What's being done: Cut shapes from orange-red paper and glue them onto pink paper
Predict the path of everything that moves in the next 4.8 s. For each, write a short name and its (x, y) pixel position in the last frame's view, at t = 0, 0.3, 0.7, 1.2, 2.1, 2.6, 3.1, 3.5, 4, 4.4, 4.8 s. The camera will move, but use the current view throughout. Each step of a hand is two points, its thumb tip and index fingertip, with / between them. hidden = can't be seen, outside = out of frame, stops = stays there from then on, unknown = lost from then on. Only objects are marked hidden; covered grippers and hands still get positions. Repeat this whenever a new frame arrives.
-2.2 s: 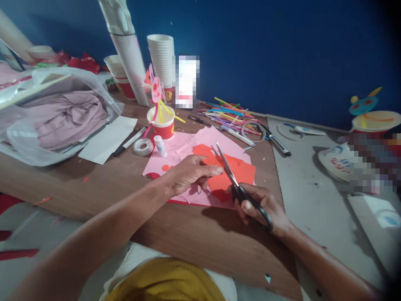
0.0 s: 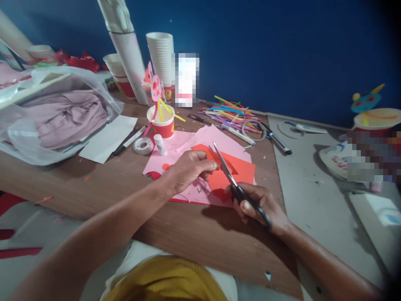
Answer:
right hand: (238, 201)/(232, 203) (237, 204)/(230, 203) (236, 205)/(232, 206) (235, 205)/(232, 206) (234, 204)/(231, 202) (234, 204)/(231, 205) (232, 209)/(229, 204) (234, 204)/(231, 201) stops

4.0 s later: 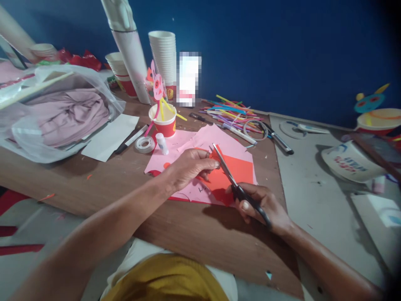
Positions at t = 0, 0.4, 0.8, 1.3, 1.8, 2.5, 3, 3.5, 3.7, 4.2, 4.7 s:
left hand: (220, 164)/(217, 168) (218, 165)/(216, 168) (218, 165)/(216, 168) (218, 166)/(218, 169) (219, 168)/(218, 170) (217, 170)/(216, 172) (217, 174)/(212, 177) (221, 167)/(215, 172) (224, 162)/(220, 166) (219, 162)/(218, 167) (219, 163)/(217, 168)
right hand: (235, 205)/(230, 200) (235, 203)/(233, 204) (235, 202)/(233, 205) (238, 204)/(230, 201) (238, 203)/(233, 204) (237, 206)/(233, 205) (238, 209)/(233, 208) (237, 203)/(229, 198) (238, 198)/(232, 195) (236, 202)/(230, 197) (241, 202)/(229, 197)

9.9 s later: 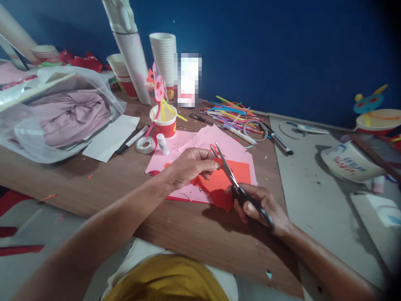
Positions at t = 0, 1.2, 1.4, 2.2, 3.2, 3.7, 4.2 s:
black-handled scissors: (237, 186) (238, 187) (238, 187) (236, 188) (258, 170) (258, 167) (254, 169)
small orange-red paper cutout: (219, 161) (219, 163) (218, 163) (215, 165) (217, 163) (231, 188) (235, 190)
left hand: (220, 166)/(218, 168) (218, 168)/(217, 167) (219, 167)/(217, 168) (217, 170)/(219, 172) (221, 166)/(218, 169) (231, 192)/(227, 193) (226, 192)/(233, 189)
right hand: (242, 205)/(232, 202) (239, 205)/(232, 202) (237, 206)/(232, 203) (239, 206)/(229, 201) (253, 186)/(243, 174) (242, 189)/(244, 169) (240, 190)/(241, 173)

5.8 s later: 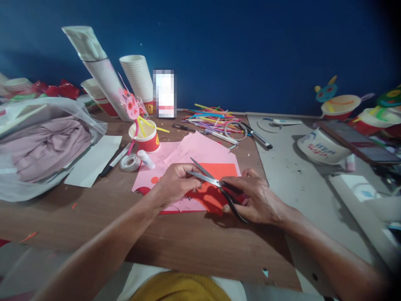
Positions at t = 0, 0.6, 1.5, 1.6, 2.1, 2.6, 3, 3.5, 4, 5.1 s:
black-handled scissors: (219, 183) (219, 183) (219, 185) (219, 185) (221, 184) (227, 169) (219, 180) (219, 183) (218, 183) (224, 177)
left hand: (201, 184)/(207, 180) (202, 181)/(206, 179) (203, 180)/(206, 182) (202, 180)/(205, 183) (203, 178)/(203, 181) (201, 173)/(202, 177) (200, 179)/(204, 176) (201, 183)/(207, 180) (201, 184)/(209, 180) (203, 178)/(203, 182)
right hand: (224, 205)/(220, 184) (223, 204)/(220, 184) (224, 202)/(221, 187) (225, 202)/(222, 187) (226, 198)/(223, 189) (235, 181)/(229, 169) (226, 198)/(222, 179) (227, 199)/(221, 181) (228, 198)/(220, 183) (229, 191)/(225, 179)

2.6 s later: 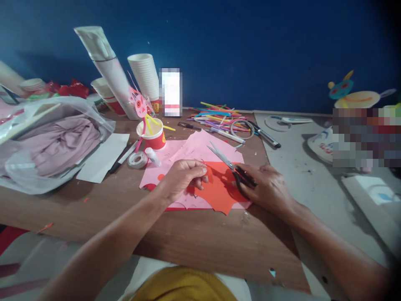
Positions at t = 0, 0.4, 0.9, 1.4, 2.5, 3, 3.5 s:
black-handled scissors: (233, 168) (226, 178) (225, 181) (224, 182) (230, 175) (238, 162) (235, 163)
small orange-red paper cutout: (206, 168) (205, 173) (206, 176) (206, 176) (209, 173) (202, 160) (193, 153)
left hand: (207, 171)/(209, 175) (207, 177)/(210, 174) (207, 181)/(214, 178) (207, 182)/(215, 178) (210, 176)/(210, 180) (203, 162)/(203, 164) (193, 154)/(194, 156)
right hand: (241, 180)/(236, 168) (233, 197)/(229, 178) (233, 198)/(227, 180) (235, 197)/(227, 181) (236, 189)/(231, 178) (245, 172)/(243, 158) (247, 172)/(243, 160)

